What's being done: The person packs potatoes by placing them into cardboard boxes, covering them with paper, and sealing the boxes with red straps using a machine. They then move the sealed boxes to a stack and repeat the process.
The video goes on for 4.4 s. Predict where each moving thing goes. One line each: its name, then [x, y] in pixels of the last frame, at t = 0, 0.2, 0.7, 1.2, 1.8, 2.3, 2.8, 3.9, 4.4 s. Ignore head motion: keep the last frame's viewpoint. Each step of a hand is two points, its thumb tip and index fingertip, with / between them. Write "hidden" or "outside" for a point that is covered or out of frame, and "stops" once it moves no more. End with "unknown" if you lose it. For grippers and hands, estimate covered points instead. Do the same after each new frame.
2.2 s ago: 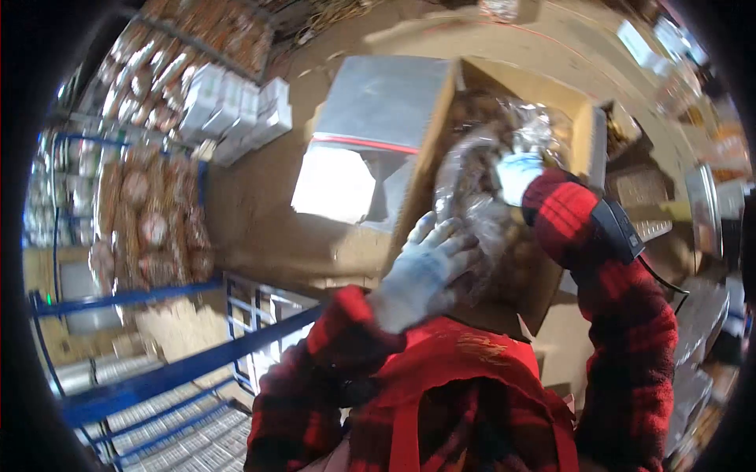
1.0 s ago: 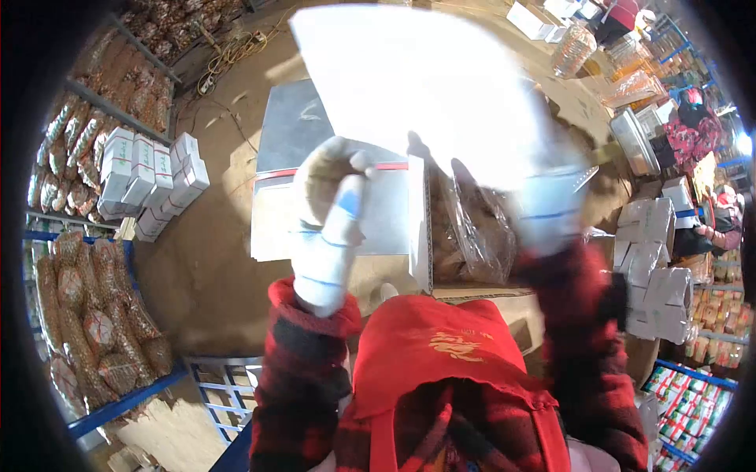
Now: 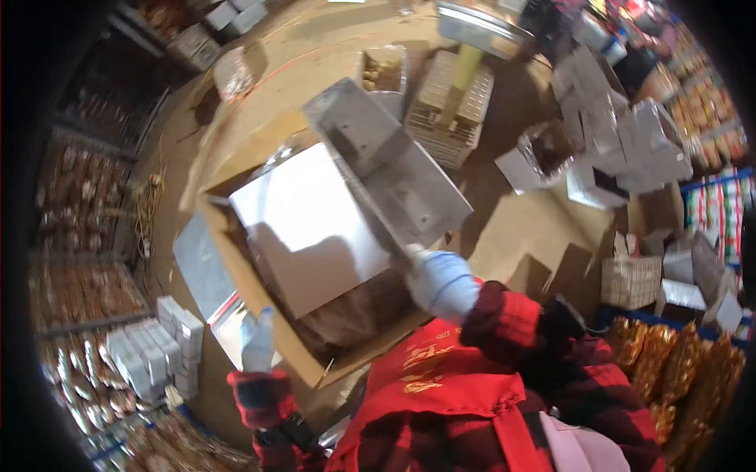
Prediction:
white cardboard box of potatoes: [310, 254] [326, 248] [319, 239] [333, 260] [327, 254] [322, 262] [311, 258] [314, 249] [322, 250]
paper cover sheet: [310, 230] [310, 230] [315, 238] [344, 254] [283, 260] stops
left hand: [265, 308]/[263, 310] [273, 317]/[259, 310] [322, 248]/[291, 192] [325, 246]/[301, 207] [291, 178]/[275, 166] [302, 185]/[287, 173] [228, 275]/[211, 253] [284, 230]/[256, 205] [268, 215]/[250, 194]
right hand: [411, 269]/[414, 262] [424, 276]/[424, 267] [329, 155]/[327, 112] [313, 190]/[297, 183] [322, 188]/[314, 185] [314, 193]/[309, 161] [307, 233]/[300, 188] [325, 244]/[306, 215] [294, 231]/[279, 190]

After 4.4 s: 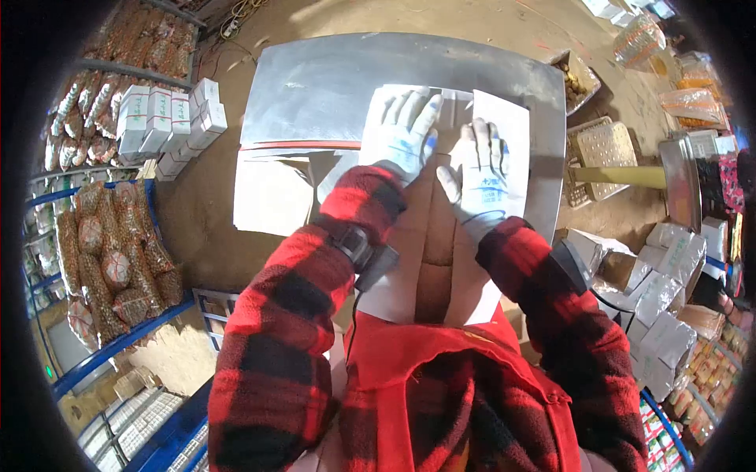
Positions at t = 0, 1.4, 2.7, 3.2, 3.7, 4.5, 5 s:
white cardboard box of potatoes: [439, 203] [430, 169] [484, 196] [494, 200] [495, 194] [476, 213] [460, 214]
red plastic strap: [298, 145] [467, 120] [533, 176] [530, 159] [517, 158] [473, 33] [473, 33]
left hand: [430, 129]/[434, 94] [561, 127]/[569, 121] [504, 117]/[514, 97] [508, 119]/[517, 97] [509, 115]/[514, 96] [519, 123]/[525, 104] [407, 275]/[398, 241]
right hand: [442, 171]/[469, 124] [478, 139]/[475, 128] [622, 254]/[618, 256] [549, 180]/[548, 179] [539, 176]/[539, 174] [530, 270]/[544, 245] [470, 314]/[476, 287]

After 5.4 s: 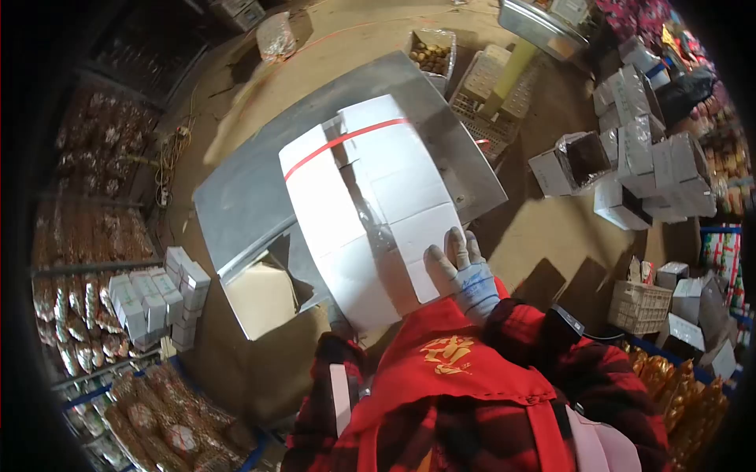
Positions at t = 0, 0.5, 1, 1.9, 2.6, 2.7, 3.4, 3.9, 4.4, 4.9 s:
white cardboard box of potatoes: [372, 212] [371, 168] [342, 119] [308, 146] [320, 120] [326, 109] [353, 102] [340, 108] [323, 130] [320, 126]
red plastic strap: hidden [251, 239] [251, 239] [274, 246] [348, 151] [386, 149] [411, 163] [435, 171] [395, 121] [430, 124]
left hand: [335, 287]/[339, 280] [339, 239]/[356, 240] [305, 180]/[289, 176] [206, 268]/[211, 272] [392, 94]/[391, 76] [335, 115]/[322, 94] [382, 124]/[368, 98] [384, 121]/[366, 99] [377, 125]/[358, 108] [380, 123]/[359, 103]
right hand: [450, 271]/[434, 248] [431, 227]/[433, 190] [394, 176]/[408, 144] [339, 197]/[328, 151] [392, 126]/[389, 132] [413, 124]/[409, 131] [443, 142]/[443, 143] [577, 186]/[579, 186] [352, 75]/[339, 68] [423, 62]/[420, 65]

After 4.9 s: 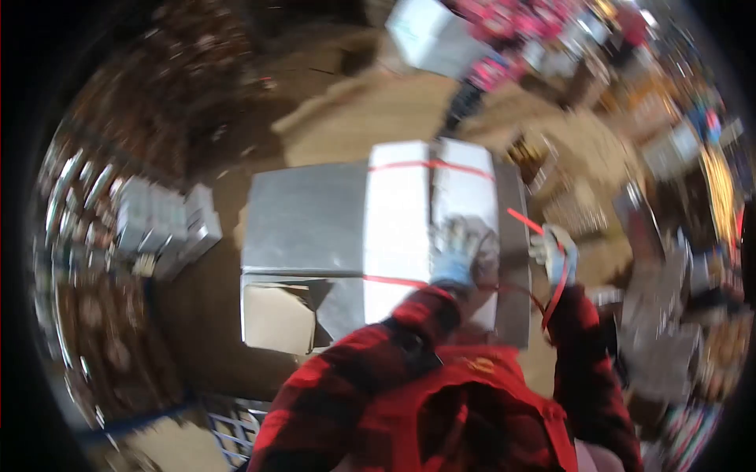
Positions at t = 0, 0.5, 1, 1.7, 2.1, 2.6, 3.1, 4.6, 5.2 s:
white cardboard box of potatoes: [430, 230] [483, 232] [487, 229] [458, 232] [450, 238] [433, 237] [430, 264] [421, 422] [396, 471]
red plastic strap: [520, 290] [472, 297] [477, 316] [481, 287] [454, 284] [443, 279] stops
left hand: [482, 264]/[475, 233] [483, 263]/[492, 233] [491, 260]/[495, 233] [484, 258]/[488, 231] [429, 268]/[428, 242] [419, 272]/[415, 248] [375, 326]/[360, 321] [426, 416]/[436, 406] [406, 469]/[410, 462]
right hand: [548, 235]/[542, 231] [511, 286]/[509, 284] [496, 272]/[495, 268] [502, 292]/[511, 273] [498, 290]/[497, 278] [492, 285]/[496, 282] [432, 181]/[419, 158] [435, 456]/[414, 435] outside/[410, 471]

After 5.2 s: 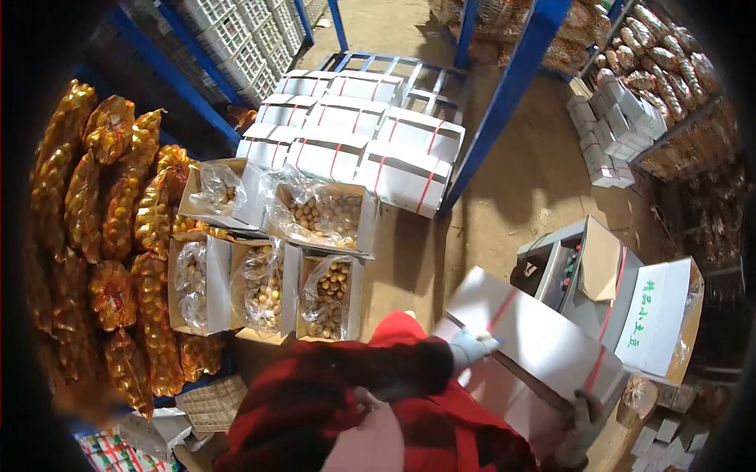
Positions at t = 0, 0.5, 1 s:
white cardboard box of potatoes: [532, 354] [525, 264] [601, 162]
left hand: [497, 349]/[486, 348] [477, 258]/[473, 271] [559, 154]/[558, 162]
right hand: [582, 405]/[580, 394] [578, 297]/[572, 302] [639, 170]/[635, 178]

